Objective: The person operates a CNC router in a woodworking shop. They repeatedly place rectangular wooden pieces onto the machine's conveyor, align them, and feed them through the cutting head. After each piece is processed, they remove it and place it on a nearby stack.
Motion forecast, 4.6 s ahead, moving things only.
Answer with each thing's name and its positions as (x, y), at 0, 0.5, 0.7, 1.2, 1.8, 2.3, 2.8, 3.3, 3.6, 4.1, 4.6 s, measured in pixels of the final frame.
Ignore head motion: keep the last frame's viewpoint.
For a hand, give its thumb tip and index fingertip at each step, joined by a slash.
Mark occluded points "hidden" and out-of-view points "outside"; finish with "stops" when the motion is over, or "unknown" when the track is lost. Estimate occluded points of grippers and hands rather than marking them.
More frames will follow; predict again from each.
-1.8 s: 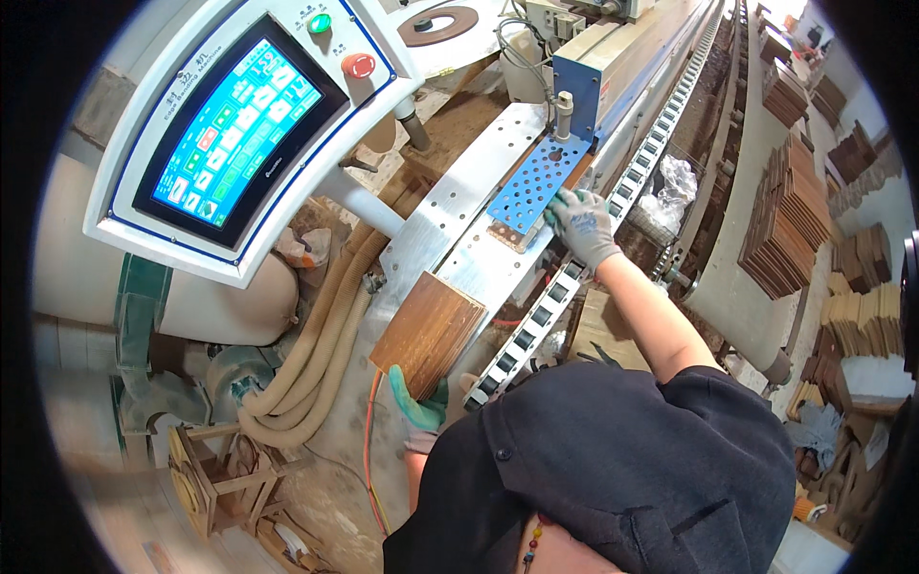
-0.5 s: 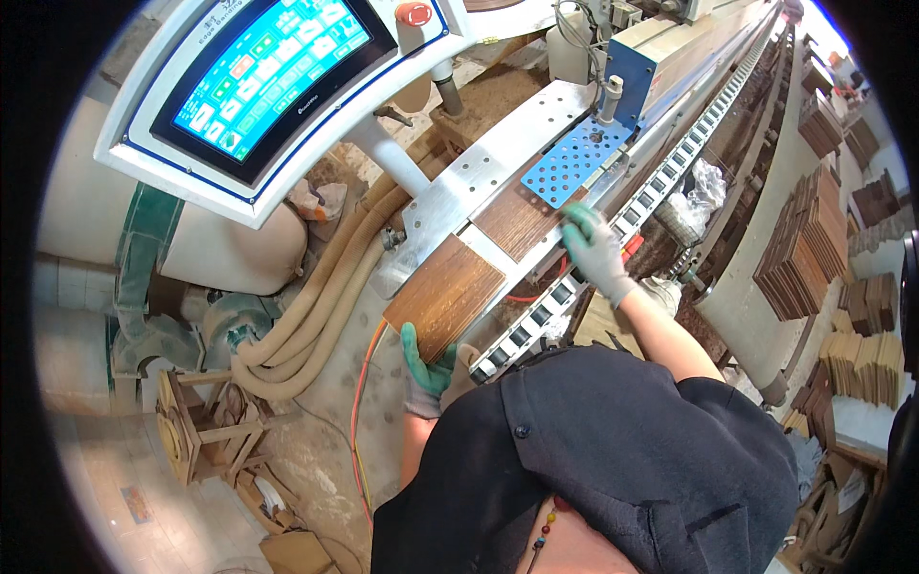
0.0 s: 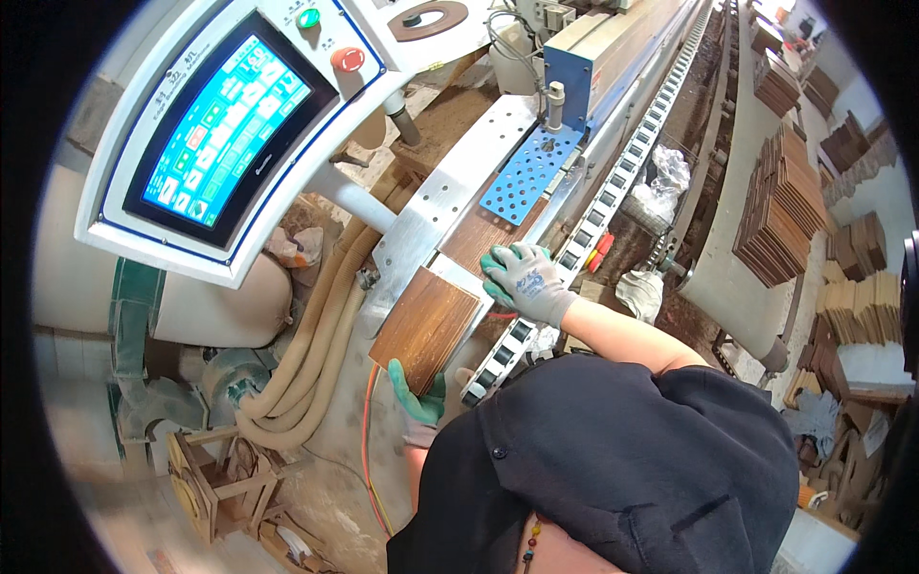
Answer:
brown wooden panel: (490, 235) (490, 235) (490, 235) (489, 233) (489, 233) (518, 202) (552, 174) hidden hidden hidden hidden
brown wooden panel: (424, 329) (423, 329) (422, 328) (423, 328) (423, 328) (422, 327) (424, 328) (451, 294) (493, 242) stops
brown wooden panel: hidden hidden hidden hidden hidden hidden hidden (412, 356) (428, 327) stops
left hand: (415, 370)/(404, 351) (416, 370)/(402, 353) (415, 369)/(401, 352) (396, 371)/(402, 356) (395, 369)/(400, 355) (412, 371)/(400, 360) (393, 368)/(394, 351) (404, 367)/(412, 349) (422, 372)/(405, 351) (397, 365)/(413, 350) (422, 376)/(403, 354)
right hand: (491, 285)/(490, 264) (489, 285)/(489, 267) (489, 286)/(489, 269) (490, 285)/(488, 264) (490, 285)/(488, 264) (518, 244)/(520, 229) (551, 204)/(557, 196) (501, 265)/(491, 249) (543, 213)/(538, 196) (492, 295)/(489, 268) (487, 292)/(485, 272)

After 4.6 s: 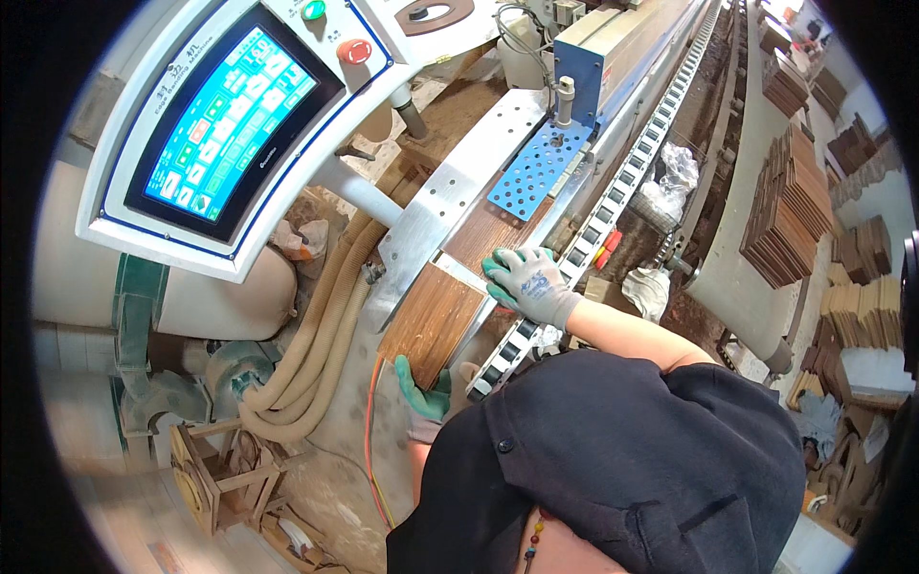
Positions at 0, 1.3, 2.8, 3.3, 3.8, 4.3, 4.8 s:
brown wooden panel: (495, 237) (508, 216) hidden hidden hidden hidden hidden
brown wooden panel: (431, 324) (430, 324) (502, 232) (495, 232) stops
left hand: (427, 371)/(408, 349) (410, 365)/(410, 349) (404, 358)/(419, 345) (404, 359)/(419, 345) (438, 368)/(408, 350) (430, 368)/(410, 348) (412, 364)/(414, 348)
right hand: (494, 288)/(491, 267) (510, 264)/(507, 243) (555, 208)/(548, 189) (499, 286)/(498, 260) stops

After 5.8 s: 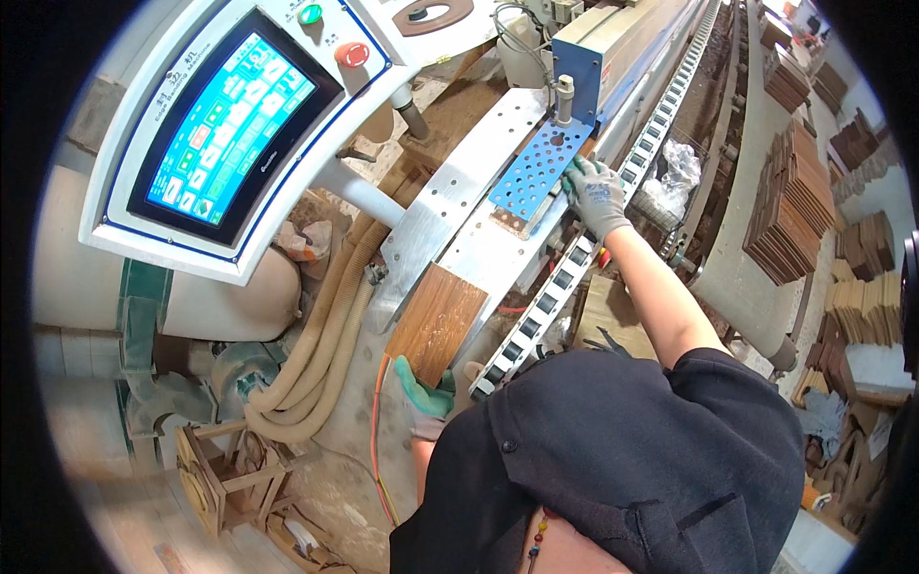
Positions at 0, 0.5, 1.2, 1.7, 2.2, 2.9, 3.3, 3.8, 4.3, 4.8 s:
brown wooden panel: (437, 323) (443, 317) (503, 226) (499, 228) (499, 232) (497, 232) (498, 231) (535, 189) (568, 162) hidden
brown wooden panel: hidden hidden (440, 320) (438, 321) (437, 322) (437, 322) (437, 322) (437, 322) (438, 321) (454, 291)
left hand: (416, 363)/(415, 347) (424, 365)/(414, 345) (438, 368)/(412, 346) (448, 373)/(412, 352) (408, 355)/(420, 344) (440, 373)/(416, 353) (440, 367)/(414, 348) (416, 359)/(417, 344) (419, 360)/(419, 343) (406, 361)/(423, 344)
right hand: (566, 183)/(568, 171) (487, 298)/(476, 262) (554, 210)/(551, 193) (503, 282)/(502, 264) (504, 281)/(502, 267) (502, 282)/(502, 268) (504, 283)/(501, 267) (538, 230)/(540, 221) (555, 210)/(560, 196) (489, 307)/(469, 289)

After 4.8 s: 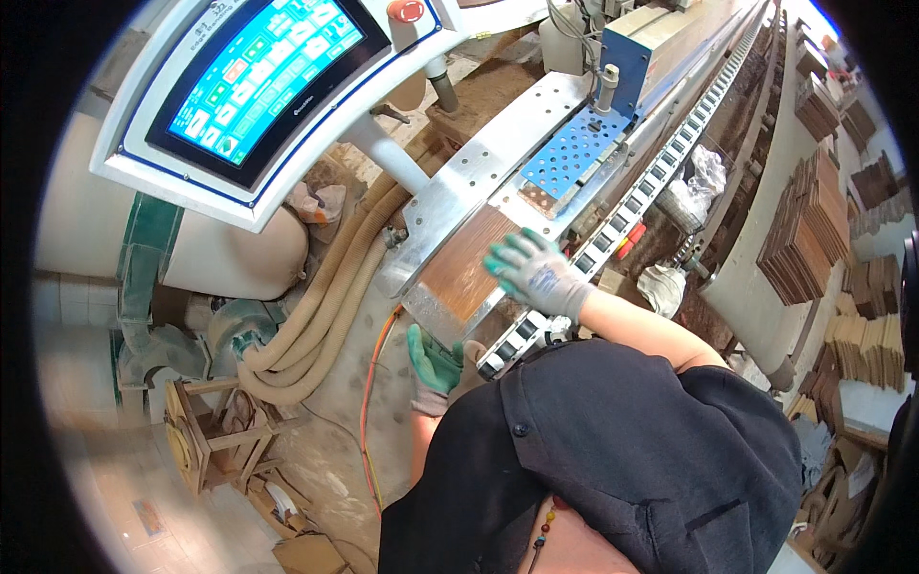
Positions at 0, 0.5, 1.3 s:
brown wooden panel: (472, 263) (516, 214) (517, 210)
left hand: (414, 329)/(433, 314) (447, 323)/(412, 308) (462, 303)/(439, 283)
right hand: (506, 283)/(488, 263) (546, 236)/(536, 215) (509, 263)/(514, 253)

